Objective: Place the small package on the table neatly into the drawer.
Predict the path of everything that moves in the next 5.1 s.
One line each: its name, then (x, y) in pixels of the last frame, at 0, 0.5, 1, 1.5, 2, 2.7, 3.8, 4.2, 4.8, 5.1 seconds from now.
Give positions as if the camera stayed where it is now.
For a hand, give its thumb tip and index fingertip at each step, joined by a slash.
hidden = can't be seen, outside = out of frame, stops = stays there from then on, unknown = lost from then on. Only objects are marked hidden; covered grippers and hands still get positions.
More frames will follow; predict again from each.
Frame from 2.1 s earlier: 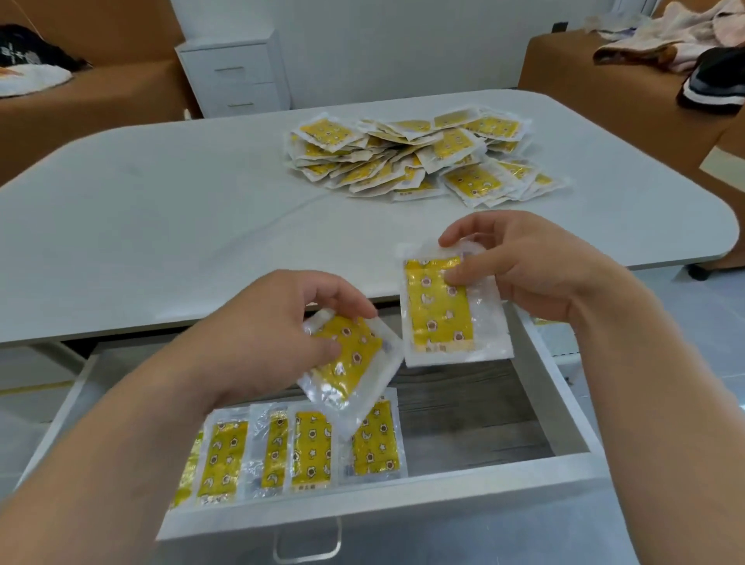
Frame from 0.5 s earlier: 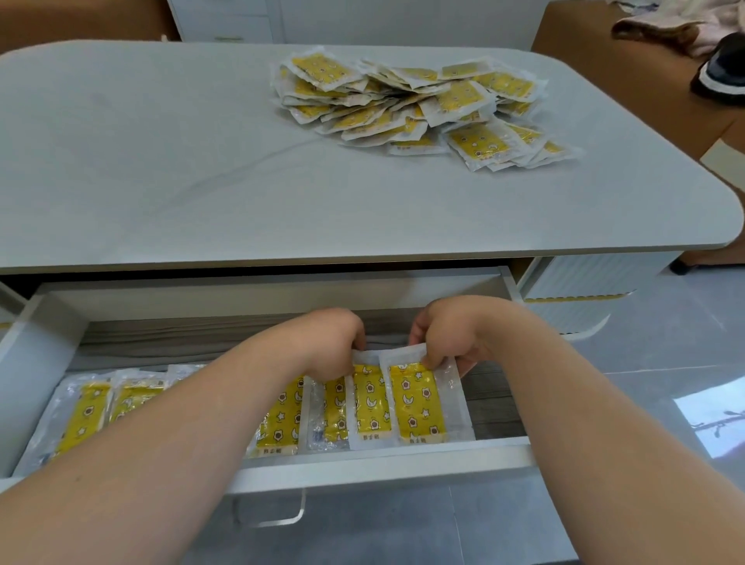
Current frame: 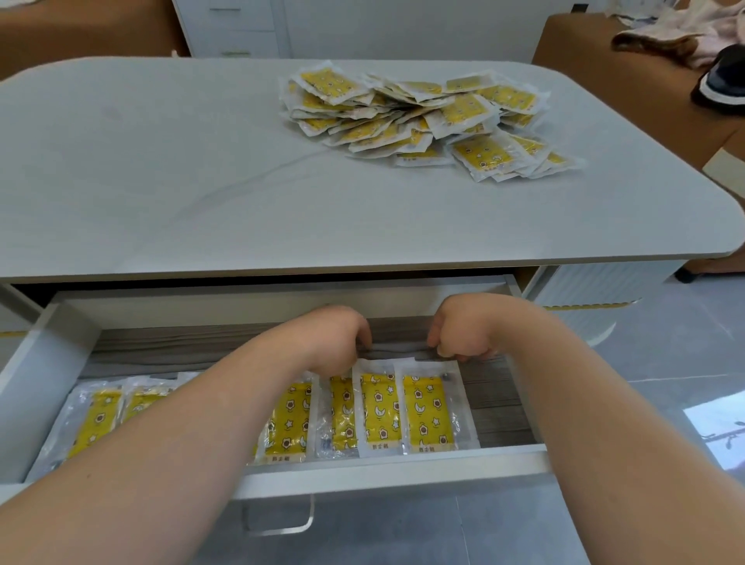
yellow and white packet: hidden hidden hidden hidden (393, 198) (385, 241) (444, 387) (451, 405) stops
yellow and white packet: (462, 112) (462, 112) (462, 112) (465, 111) (471, 180) (474, 225) (495, 288) (503, 399) (494, 406) (500, 404)
left hand: (347, 346)/(372, 339) (389, 193)/(394, 205) (370, 146)/(366, 131) (356, 147)/(364, 153) (404, 211)/(378, 219) (390, 232)/(376, 208) (438, 364)/(448, 346) (438, 384)/(454, 357) (440, 393)/(457, 349) (449, 351)/(451, 312)
right hand: (449, 345)/(443, 347) (476, 218)/(477, 228) (439, 116)/(429, 158) (473, 121)/(461, 134) (507, 174)/(508, 179) (511, 234)/(511, 211) (495, 286)/(485, 259) (497, 387)/(474, 368) (489, 362)/(482, 366) (478, 305)/(472, 313)

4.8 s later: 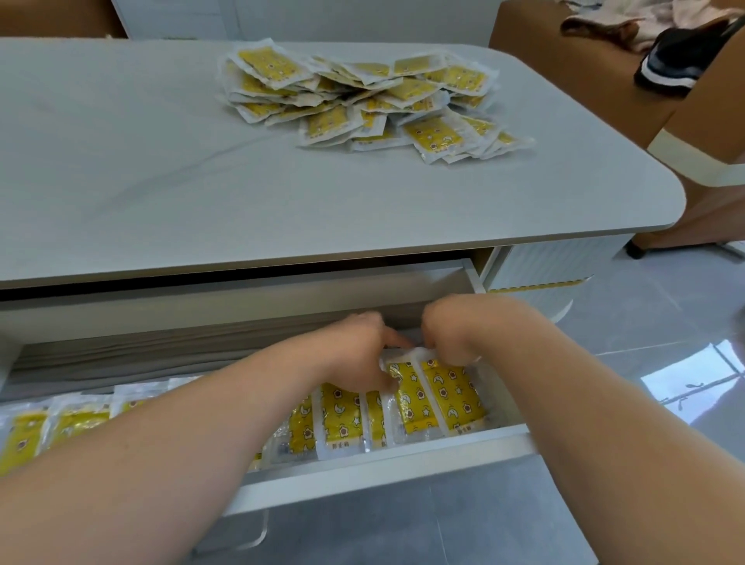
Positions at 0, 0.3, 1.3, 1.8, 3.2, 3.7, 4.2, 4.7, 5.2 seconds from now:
yellow and white packet: (327, 122) (327, 122) (340, 181) (312, 232) (343, 378) (354, 379) (377, 398) stops
yellow and white packet: (434, 134) (434, 134) (441, 138) (433, 207) (431, 361) (433, 391) stops
left hand: (401, 383)/(417, 337) (405, 340)/(406, 299) (331, 161)/(318, 169) (336, 234)/(310, 177) (352, 363)/(357, 348) (363, 365)/(367, 353) (390, 387)/(389, 357) (391, 386)/(370, 337) (391, 187)/(381, 199)
right hand: (448, 348)/(443, 353) (430, 290)/(425, 299) (432, 154)/(476, 132) (425, 224)/(447, 148) (435, 370)/(406, 317) (426, 353)/(431, 345) (441, 338)/(424, 329) (441, 323)/(420, 322) (472, 193)/(451, 206)

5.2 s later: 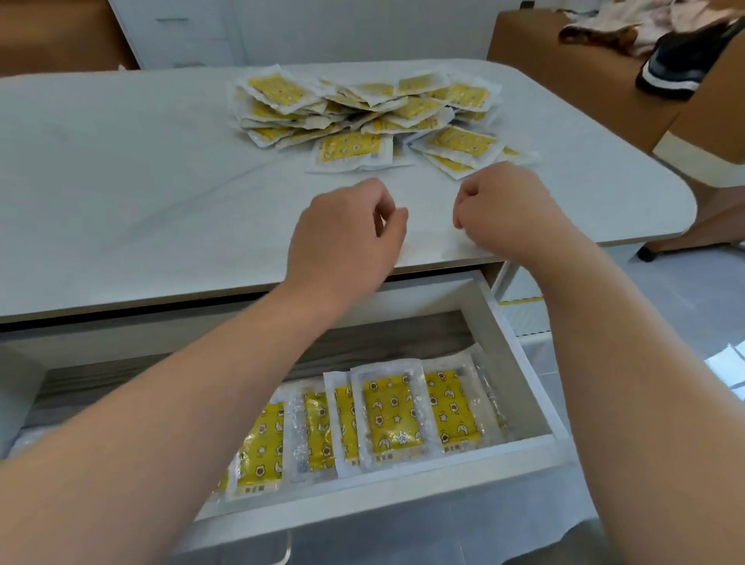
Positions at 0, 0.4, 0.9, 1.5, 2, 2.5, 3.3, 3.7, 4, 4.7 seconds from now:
yellow and white packet: (350, 147) (354, 152) (381, 198) (333, 292) (301, 403) (285, 440) (280, 446) stops
yellow and white packet: (462, 142) (463, 139) (450, 160) (472, 182) (350, 273) (340, 398) (336, 429) (341, 433) stops
yellow and white packet: hidden hidden (355, 145) (355, 145) (355, 145) (355, 145) (355, 145) (355, 145) (374, 147) (339, 204)
left hand: (403, 207)/(393, 219) (381, 180)/(357, 178) (367, 180)/(372, 168) (335, 256)/(318, 252) (295, 394)/(300, 349) (268, 397)/(274, 391) (268, 396)/(280, 387) (319, 282)/(322, 297) (374, 171)/(354, 148) (318, 214)/(302, 215)
right hand: (482, 210)/(462, 222) (452, 158)/(476, 141) (458, 159)/(491, 149) (484, 207)/(506, 146) (365, 295)/(366, 267) (358, 396)/(321, 347) (381, 375)/(360, 364) (421, 271)/(399, 290) (454, 168)/(471, 152) (462, 185)/(481, 167)

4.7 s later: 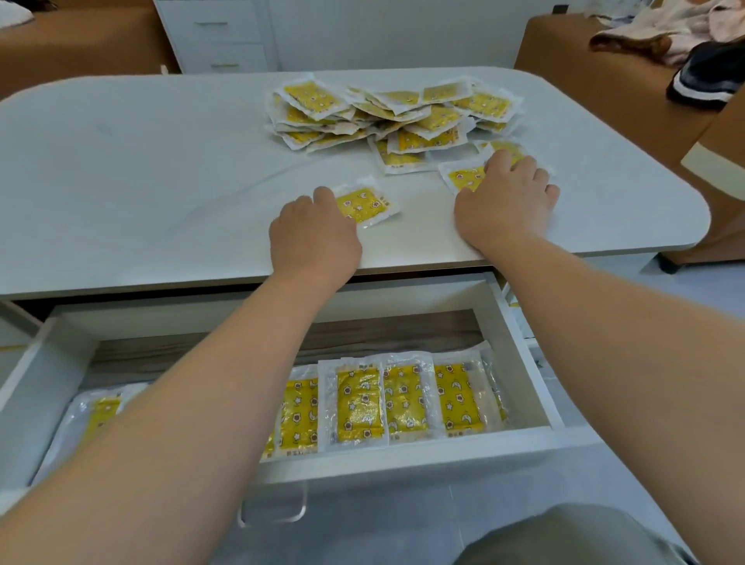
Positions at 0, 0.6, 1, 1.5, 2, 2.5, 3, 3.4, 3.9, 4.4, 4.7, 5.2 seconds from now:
yellow and white packet: (362, 205) (313, 242) (276, 258) (242, 352) (264, 411) (258, 422) (252, 425) (266, 425) stops
yellow and white packet: (468, 178) (412, 232) (365, 262) (334, 332) (328, 370) (306, 399) (309, 408) stops
yellow and white packet: (402, 155) (402, 155) (402, 155) (402, 155) (402, 155) (402, 155) (402, 155) (402, 155) (402, 155) (409, 177) (402, 189) (357, 225)
yellow and white packet: (508, 150) (508, 150) (508, 150) (508, 150) (508, 150) (508, 150) (508, 150) (508, 150) (508, 150) (488, 158) (482, 160) (498, 162)
left hand: (342, 214)/(328, 214) (310, 260)/(279, 242) (280, 267)/(236, 217) (238, 357)/(259, 335) (243, 402)/(249, 382) (241, 411)/(238, 378) (243, 408)/(228, 398) (247, 367)/(238, 363) (379, 207)/(376, 203) (407, 163)/(386, 181) (396, 174)/(370, 175) (359, 208)/(345, 176)
right hand: (477, 192)/(497, 175) (415, 237)/(413, 233) (373, 262)/(390, 237) (339, 347)/(331, 304) (329, 350)/(320, 330) (321, 380)/(303, 343) (331, 378)/(312, 343) (335, 342)/(315, 324) (463, 174)/(485, 160) (492, 158)/(517, 158) (494, 175)/(516, 165) (489, 175)/(511, 149)

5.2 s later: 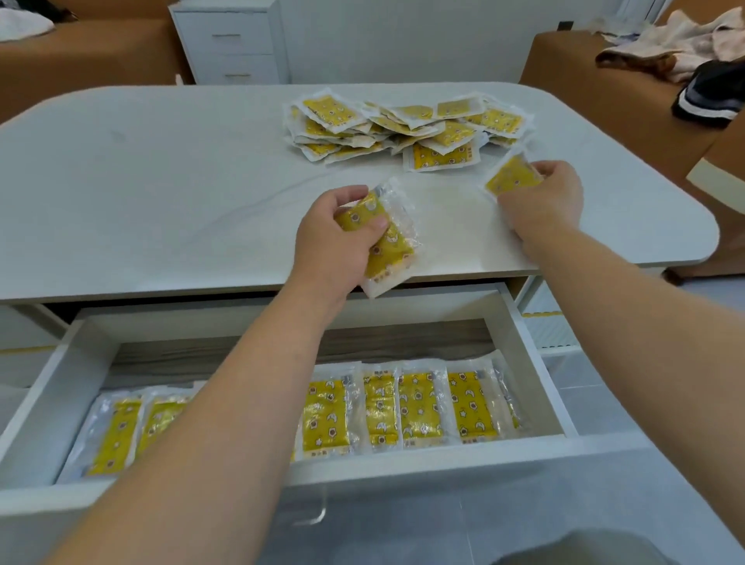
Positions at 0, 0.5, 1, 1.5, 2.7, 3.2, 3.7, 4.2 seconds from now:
yellow and white packet: (380, 237) (197, 334) (177, 413) (182, 431) (191, 427) stops
yellow and white packet: (513, 177) (293, 263) (230, 370) (230, 416) (258, 412) stops
left hand: (382, 220)/(368, 189) (219, 322)/(228, 281) (196, 384)/(202, 367) (172, 384)/(204, 376) (255, 325)/(267, 321) (342, 176)/(333, 166) (355, 165)/(342, 138) (356, 165)/(330, 136)
right hand: (505, 189)/(526, 165) (311, 266)/(321, 252) (236, 377)/(233, 313) (254, 388)/(231, 370) (317, 325)/(297, 328) (429, 185)/(432, 162) (405, 161)/(398, 145) (404, 156)/(397, 157)

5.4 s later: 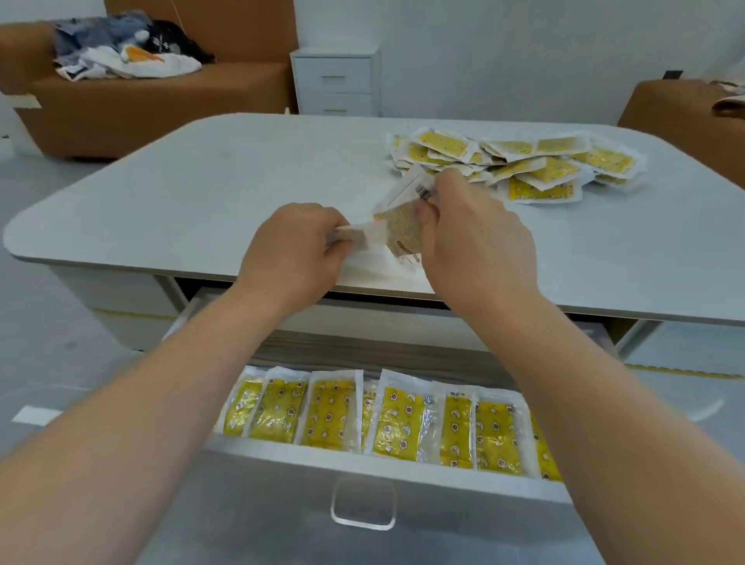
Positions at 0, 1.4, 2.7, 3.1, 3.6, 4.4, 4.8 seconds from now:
yellow and white packet: (355, 237) (236, 393) (234, 408) hidden hidden hidden hidden
yellow and white packet: (405, 219) (281, 405) (294, 420) (294, 420) hidden hidden hidden
yellow and white packet: hidden hidden hidden hidden hidden (454, 200) (434, 220)
yellow and white packet: (541, 190) (541, 190) (541, 190) (541, 190) (541, 190) (514, 210) (511, 218)
left hand: (348, 234)/(344, 230) (241, 397)/(258, 352) (390, 218)/(403, 209) (447, 189)/(449, 175) (452, 187)/(450, 180) (453, 199)/(438, 188) (448, 234)/(416, 192)
right hand: (425, 198)/(440, 210) (276, 428)/(280, 421) (475, 202)/(467, 187) (557, 204)/(572, 164) (554, 191)/(559, 185) (519, 186)/(536, 198) (500, 217)/(540, 221)

